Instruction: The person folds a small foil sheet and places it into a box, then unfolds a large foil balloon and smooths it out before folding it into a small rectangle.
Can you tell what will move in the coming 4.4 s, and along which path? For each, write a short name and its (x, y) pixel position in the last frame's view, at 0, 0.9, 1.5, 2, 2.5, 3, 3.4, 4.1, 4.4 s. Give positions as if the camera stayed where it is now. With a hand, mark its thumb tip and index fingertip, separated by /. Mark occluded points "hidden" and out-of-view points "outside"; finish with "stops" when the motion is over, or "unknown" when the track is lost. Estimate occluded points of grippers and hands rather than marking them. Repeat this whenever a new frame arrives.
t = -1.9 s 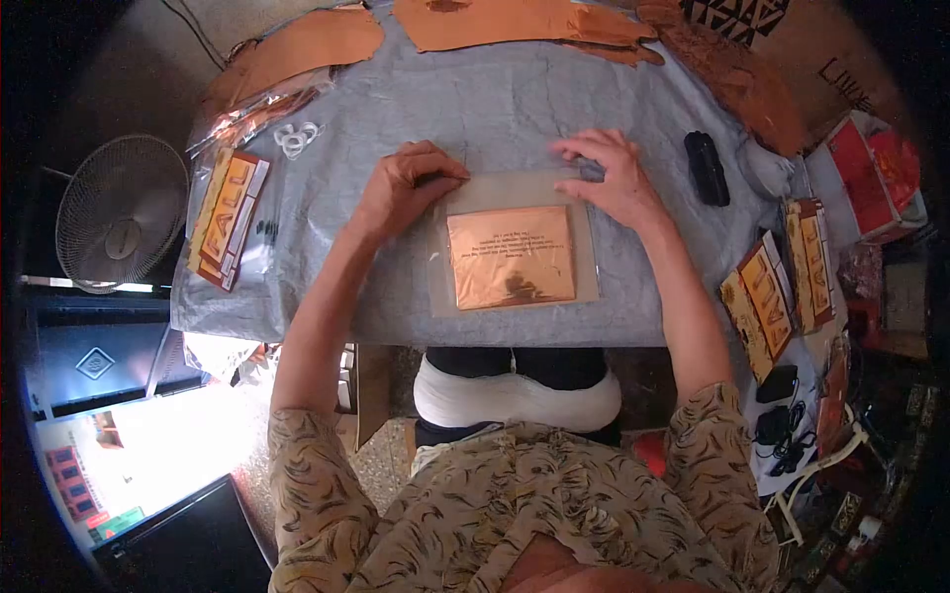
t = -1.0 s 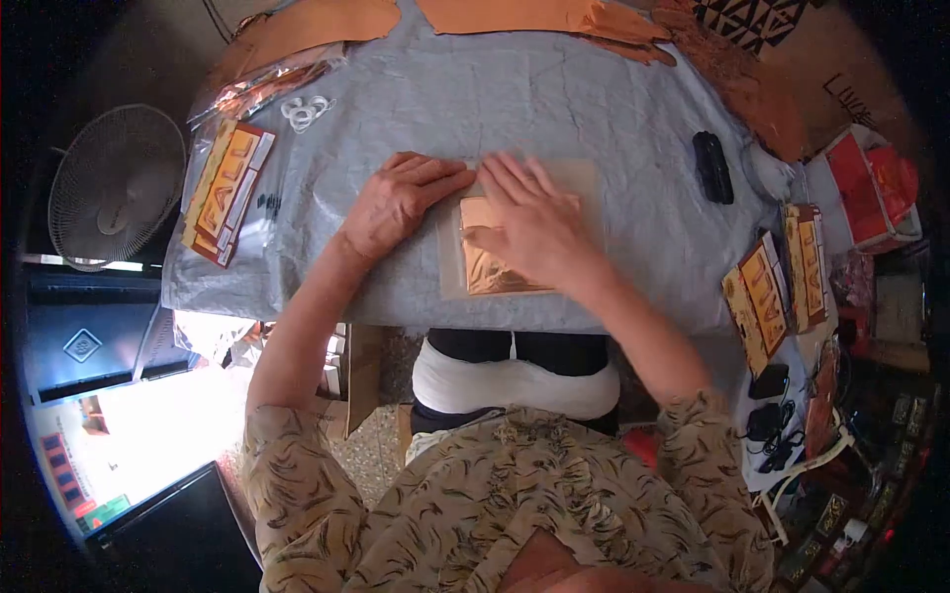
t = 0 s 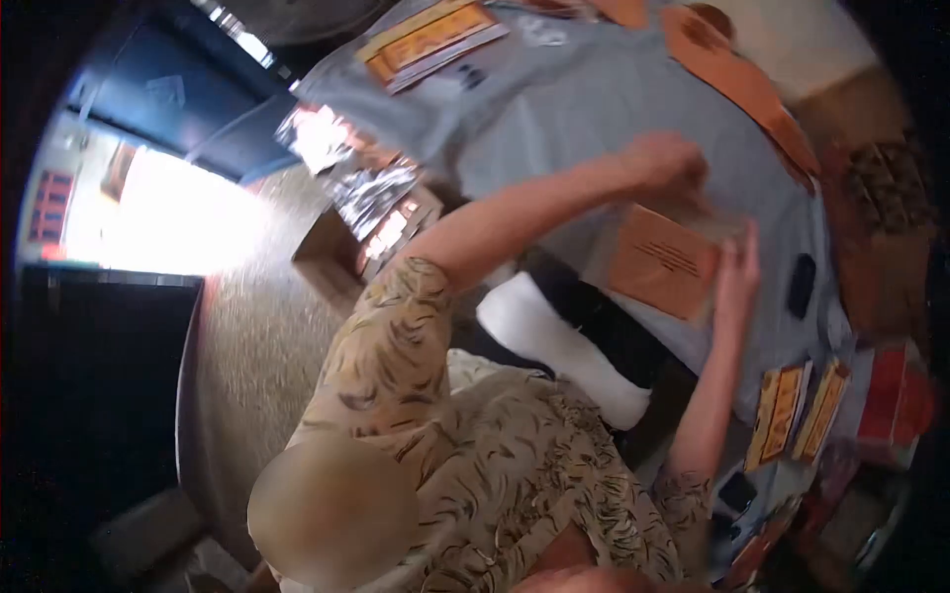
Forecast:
clear packet of folded copper foil: (665, 258) (376, 267) hidden hidden hidden hidden hidden hidden hidden
copper foil letter A balloon: (849, 245) (849, 245) (849, 245) (849, 245) (853, 250) (854, 240) (859, 247) (840, 155) (693, 156)
left hand: (703, 208)/(685, 190) (352, 271)/(359, 277) (326, 233)/(328, 229) (728, 154)/(759, 152) (834, 267)/(836, 268) (845, 261)/(843, 253) (869, 258)/(864, 252) (806, 155)/(824, 152) (653, 218)/(674, 217)
right hand: (731, 233)/(737, 222) (609, 239)/(598, 234) (653, 278)/(642, 266) (757, 341)/(759, 327) (806, 369)/(808, 358) (839, 342)/(841, 334) (859, 278)/(864, 267) (860, 269)/(861, 261) (805, 244)/(807, 219)

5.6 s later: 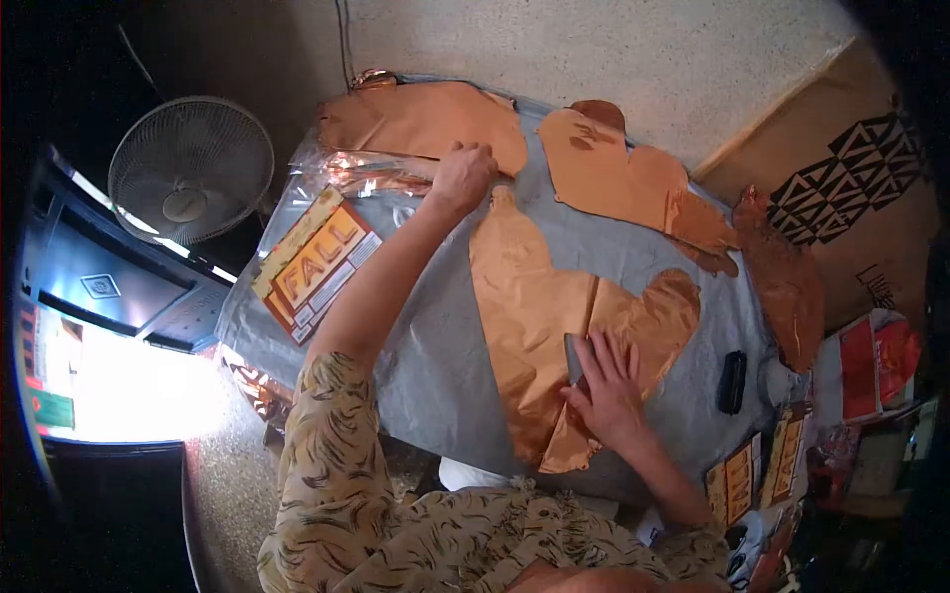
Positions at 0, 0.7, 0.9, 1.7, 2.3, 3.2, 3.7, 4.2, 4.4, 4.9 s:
copper foil letter A balloon: (564, 323) (547, 325) (547, 325) (547, 325) (547, 325) (547, 325) (570, 362) (511, 298) stops
copper foil letter L balloon: (423, 119) (415, 117) (414, 116) (423, 117) (420, 108) (634, 97) (637, 300) (578, 343) (582, 343) (583, 328)
left hand: (486, 170)/(485, 171) (484, 147)/(468, 148) (477, 142)/(467, 143) (461, 156)/(457, 145) (476, 160)/(484, 137) (461, 108)/(440, 79) (553, 321)/(544, 265) (539, 360)/(541, 314) (567, 408)/(580, 357) (568, 416)/(581, 361)
right hand: (565, 391)/(582, 338) (498, 147)/(494, 125) (483, 148)/(481, 134) (487, 144)/(491, 136) (499, 119)/(506, 132) (747, 155)/(737, 130) (638, 426)/(640, 421) (610, 385)/(626, 354) (637, 332)/(644, 316) (664, 265)/(670, 257)

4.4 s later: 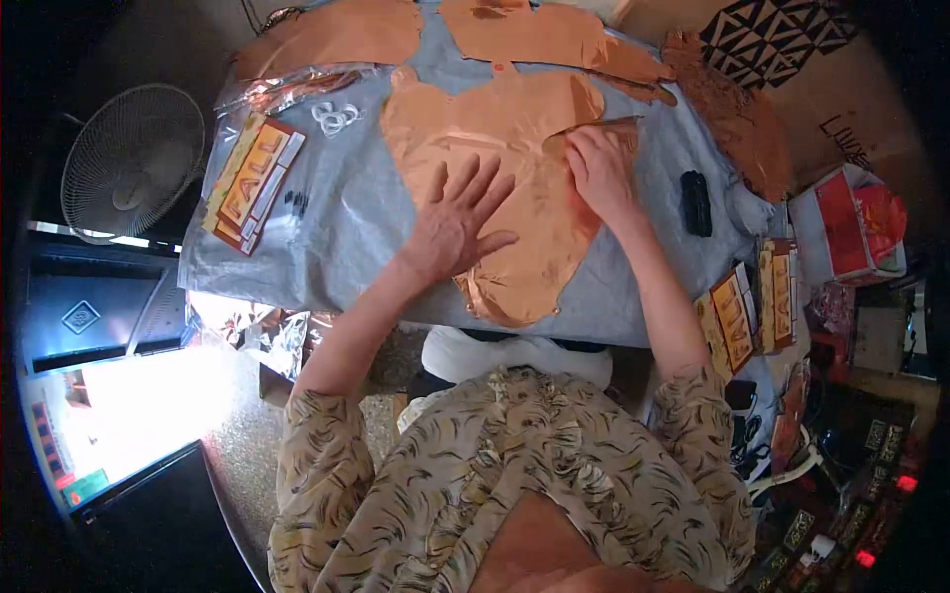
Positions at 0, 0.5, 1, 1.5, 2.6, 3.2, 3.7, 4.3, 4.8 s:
copper foil letter F balloon: (549, 36) (549, 36) (549, 36) (549, 36) (549, 36) (549, 36) (550, 39) (560, 35) outside
left hand: (510, 236)/(508, 179) (514, 245)/(511, 183) (453, 203)/(430, 156) (452, 203)/(431, 158) (450, 202)/(429, 159) (454, 154)/(450, 124) (570, 68)/(569, 67) (576, 49)/(569, 51) outside
right hand: (568, 150)/(572, 135) (586, 92)/(593, 87) (605, 101)/(606, 105) (519, 215)/(523, 169) (514, 220)/(519, 175) (522, 218)/(533, 165) (589, 192)/(597, 145) (584, 99)/(590, 68) (561, 70)/(571, 55)

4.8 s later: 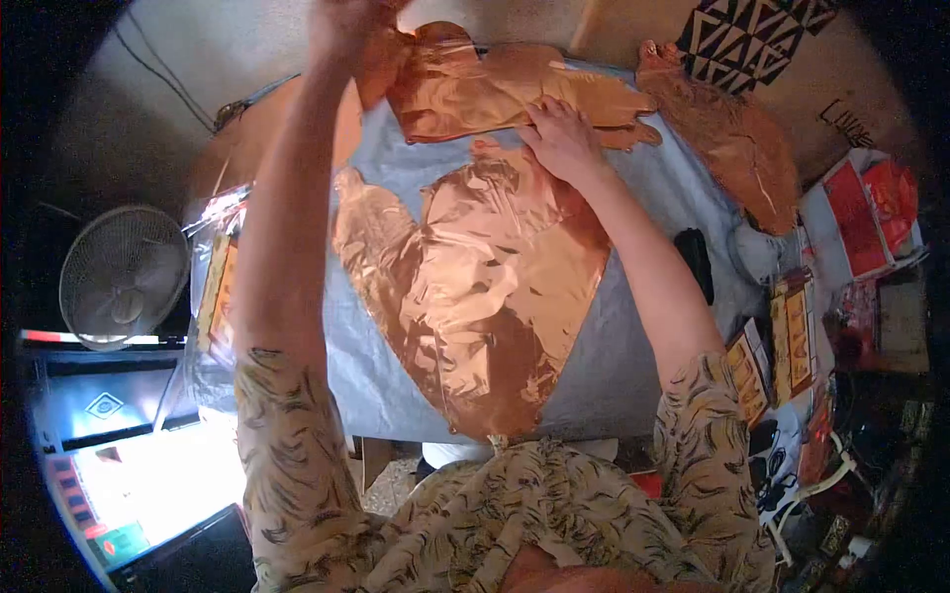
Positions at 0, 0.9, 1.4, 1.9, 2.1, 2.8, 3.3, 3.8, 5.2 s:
copper foil letter F balloon: (383, 52) (537, 220) (527, 292) (489, 313) (491, 315) (491, 314) (488, 312) (488, 312) (511, 281)
left hand: outside (442, 229)/(447, 206) (429, 295)/(424, 276) (426, 296)/(422, 279) (430, 296)/(426, 276) (429, 295)/(423, 274) (435, 306)/(420, 273) (420, 253)/(414, 236) (436, 192)/(429, 179)
right hand: (520, 133)/(530, 108) (606, 286)/(602, 230) (529, 364)/(521, 360) (513, 402)/(505, 385) (531, 421)/(505, 355) (501, 325)/(497, 277) (497, 327)/(488, 281) stops

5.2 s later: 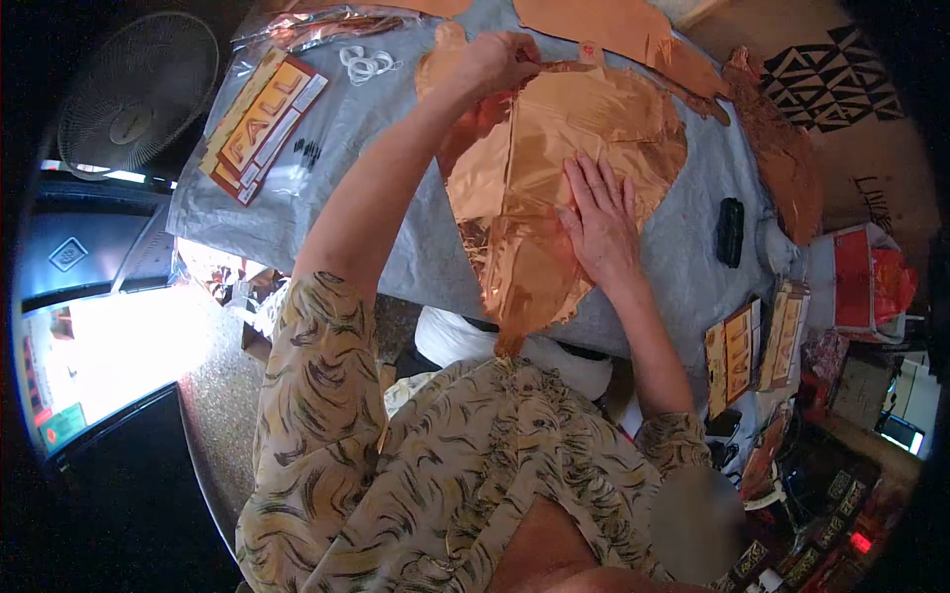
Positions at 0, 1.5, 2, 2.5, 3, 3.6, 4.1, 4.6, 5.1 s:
copper foil letter A balloon: (475, 170) (475, 170) (475, 170) (475, 170) (475, 170) (481, 114) (547, 153) (560, 130) (546, 179)
left hand: (541, 72)/(534, 61) (514, 234)/(505, 188) (515, 235)/(504, 186) (511, 224)/(502, 181) (463, 183)/(431, 162) (489, 136)/(463, 123) (530, 163)/(546, 132) (534, 152)/(554, 115) (535, 160)/(556, 122)
right hand: (561, 208)/(572, 160) (535, 231)/(536, 181) (543, 217)/(541, 168) (543, 217)/(543, 170) (542, 218)/(545, 169) (540, 220)/(549, 172) (540, 222)/(553, 178) (541, 223)/(556, 182) (539, 229)/(548, 187)

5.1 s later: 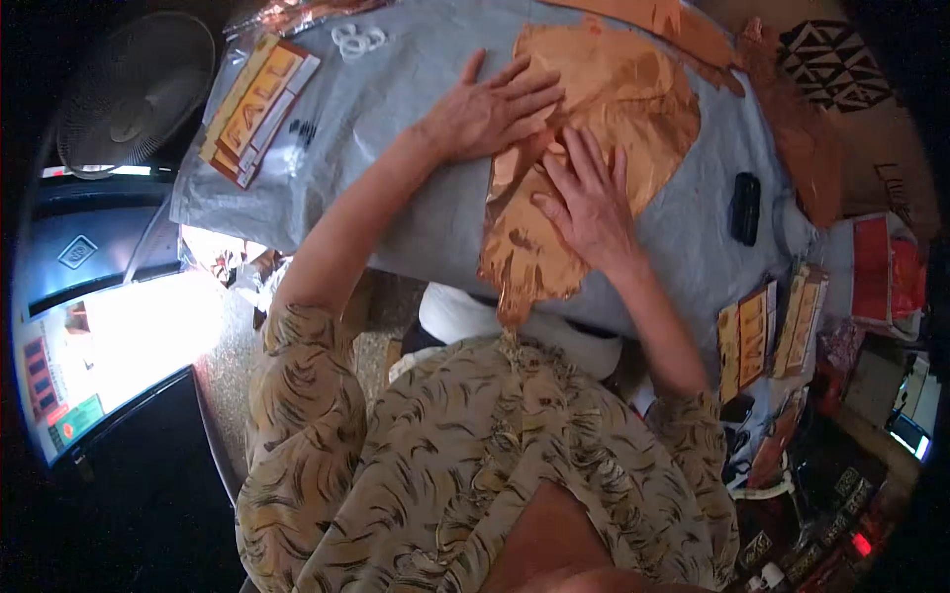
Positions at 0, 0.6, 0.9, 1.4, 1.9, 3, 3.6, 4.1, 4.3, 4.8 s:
left hand: (535, 129)/(557, 90) (544, 153)/(558, 92) (542, 172)/(560, 93) (538, 161)/(556, 87) (542, 170)/(565, 94) (570, 125)/(572, 69) (586, 134)/(569, 69) (583, 122)/(577, 67) (584, 108)/(585, 65) (583, 115)/(584, 69)
right hand: (541, 201)/(549, 157) (512, 273)/(490, 248) (507, 280)/(480, 266) (502, 292)/(477, 270) (578, 122)/(585, 84) (575, 126)/(587, 87) (578, 129)/(587, 84) (580, 129)/(584, 91) (579, 127)/(584, 98) (682, 87)/(689, 83)

